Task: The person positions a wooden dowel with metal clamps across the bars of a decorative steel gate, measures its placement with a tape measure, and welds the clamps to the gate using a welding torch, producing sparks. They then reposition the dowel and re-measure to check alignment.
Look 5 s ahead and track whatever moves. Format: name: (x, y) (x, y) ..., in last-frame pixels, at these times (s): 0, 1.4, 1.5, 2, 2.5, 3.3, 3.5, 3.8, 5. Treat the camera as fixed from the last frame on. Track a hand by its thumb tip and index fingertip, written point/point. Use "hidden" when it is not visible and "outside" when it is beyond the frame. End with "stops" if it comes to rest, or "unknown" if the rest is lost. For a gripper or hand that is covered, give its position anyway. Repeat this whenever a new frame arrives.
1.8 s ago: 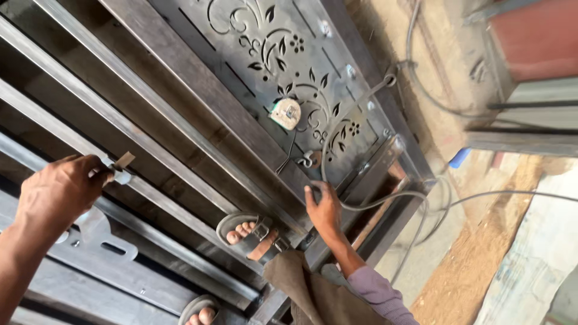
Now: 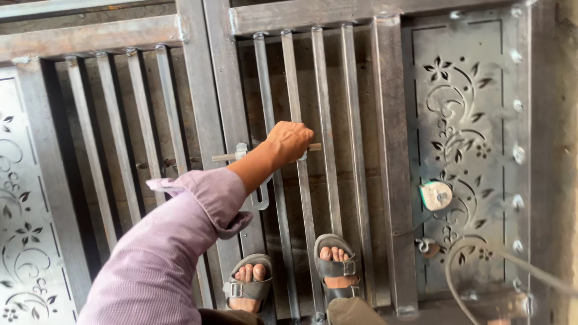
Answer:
welding electrode holder with cable: hidden (346, 245) (347, 243) (347, 241) (344, 239) (345, 242) (348, 241) (368, 226) (373, 224)
right hand: (537, 281)/(573, 278) (321, 253)/(331, 247) (322, 252)/(331, 246) (322, 254)/(334, 243) (324, 254)/(333, 246) (326, 254)/(337, 246) (329, 250)/(342, 244) (343, 230)/(346, 230) (347, 228)/(350, 226)

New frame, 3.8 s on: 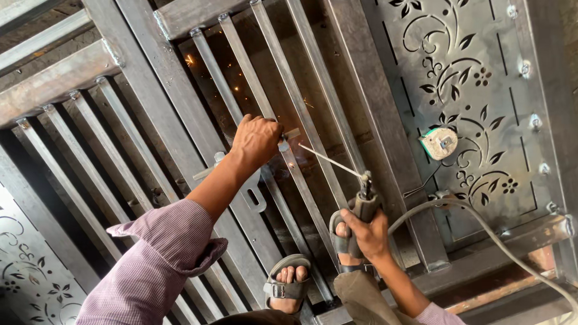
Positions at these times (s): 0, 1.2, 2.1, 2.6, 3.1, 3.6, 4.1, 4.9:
welding electrode holder with cable: (363, 209) (369, 207) (385, 201) (357, 160) (294, 189) (286, 187) (286, 185) (296, 179)
sliding bolt rod with hasp and clamps: (247, 154) (246, 157) (245, 155) (239, 158) (241, 157) (243, 157) (244, 157) (230, 164)
left hand: (274, 140)/(275, 140) (271, 140)/(274, 139) (272, 145)/(275, 136) (267, 142)/(272, 154) (265, 146)/(276, 148) (265, 145)/(279, 152) stops
right hand: (344, 214)/(347, 213) (348, 209)/(351, 206) (362, 209)/(367, 196) (340, 187)/(367, 163) (286, 209)/(306, 188) (276, 205)/(293, 184) (278, 203)/(295, 183) (287, 198)/(305, 182)

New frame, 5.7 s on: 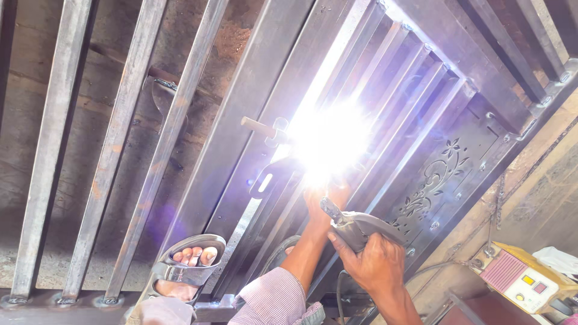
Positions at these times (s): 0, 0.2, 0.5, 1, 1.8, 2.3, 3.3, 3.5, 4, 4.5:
welding electrode holder with cable: (352, 229) (352, 229) (350, 231) (351, 230) (350, 231) (348, 232) (347, 236) (346, 237) (357, 239) (407, 284)
sliding bolt rod with hasp and clamps: (287, 138) (295, 142) (296, 144) stops
left hand: (344, 179)/(340, 183) (339, 175)/(338, 179) (341, 165)/(336, 171) (340, 165)/(337, 174) (340, 165)/(341, 170) (339, 165)/(340, 169) (340, 166)/(341, 171) (339, 164)/(336, 172) (339, 165)/(335, 171) (341, 165)/(332, 175)
right hand: (332, 236)/(357, 235) (332, 235)/(356, 229) (331, 238)/(356, 229) (331, 237)/(358, 234) (330, 238)/(356, 229) (329, 239)/(354, 230) (328, 243)/(354, 238) (328, 243)/(353, 238) (340, 245)/(364, 239) (437, 281)/(411, 262)

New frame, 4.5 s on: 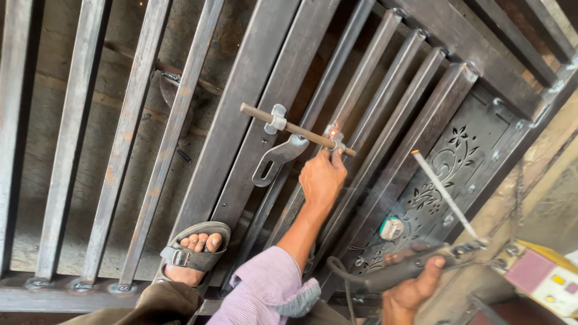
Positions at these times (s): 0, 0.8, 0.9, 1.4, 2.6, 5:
welding electrode holder with cable: (411, 267) (314, 237) (312, 237) (310, 236) (309, 237) (419, 279)
left hand: (339, 149)/(332, 160) (341, 149)/(336, 137) (343, 151)/(335, 137) (337, 137)/(333, 136) (343, 151)/(333, 139) (206, 193)/(181, 166)
right hand: (442, 262)/(416, 245) (373, 245)/(349, 238) (374, 243)/(349, 238) (372, 239)/(351, 236) (373, 239)/(350, 235) (457, 279)/(446, 294)

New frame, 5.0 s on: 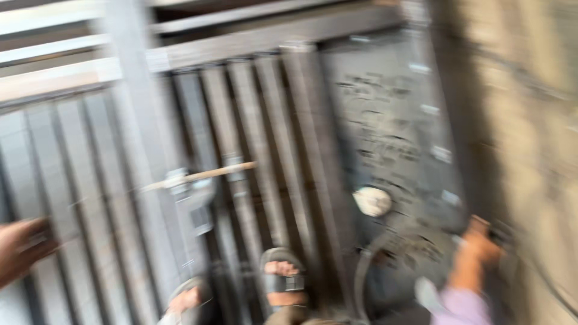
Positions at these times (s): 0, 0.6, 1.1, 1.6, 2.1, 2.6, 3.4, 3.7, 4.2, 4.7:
welding electrode holder with cable: (495, 237) (424, 226) (470, 229) stops
sliding bolt rod with hasp and clamps: (202, 176) (202, 176) (202, 176) (214, 176) (223, 174) stops
left hand: (68, 247)/(56, 239) (130, 229)/(121, 208) (156, 201)/(142, 169) (162, 191)/(156, 165) (163, 190)/(157, 165) (162, 194)/(152, 165) stops
right hand: (479, 206)/(493, 233) (368, 214)/(376, 211) (185, 215)/(196, 211) (199, 201)/(203, 210) (211, 196)/(218, 207) (205, 194)/(208, 200) (199, 191)/(201, 195) stops

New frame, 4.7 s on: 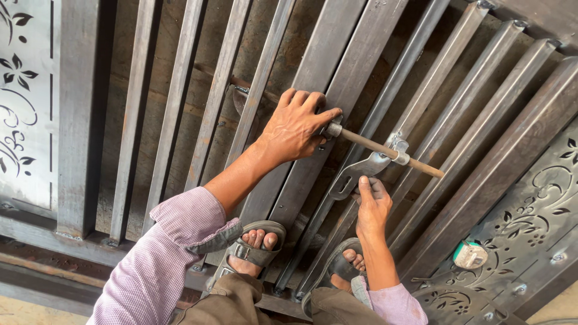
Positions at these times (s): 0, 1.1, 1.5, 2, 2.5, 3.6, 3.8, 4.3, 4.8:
sliding bolt rod with hasp and clamps: (381, 150) (385, 151) (386, 150) (362, 139) (355, 136) (352, 134) (353, 134) (355, 135) (363, 137)
left hand: (322, 142)/(339, 111) (324, 145)/(341, 110) (335, 130)/(335, 125) (335, 132)/(334, 126) (339, 133)/(338, 124) (330, 135)/(340, 115) (330, 135)/(339, 114) (333, 136)/(338, 118) (341, 135)/(351, 121)
right hand: (363, 168)/(356, 173) (364, 168)/(357, 171) (368, 168)/(359, 174) (345, 165)/(337, 175) (334, 156)/(327, 163) (332, 154)/(329, 161) (332, 153)/(329, 160) (334, 150)/(332, 155) (350, 152)/(346, 156)

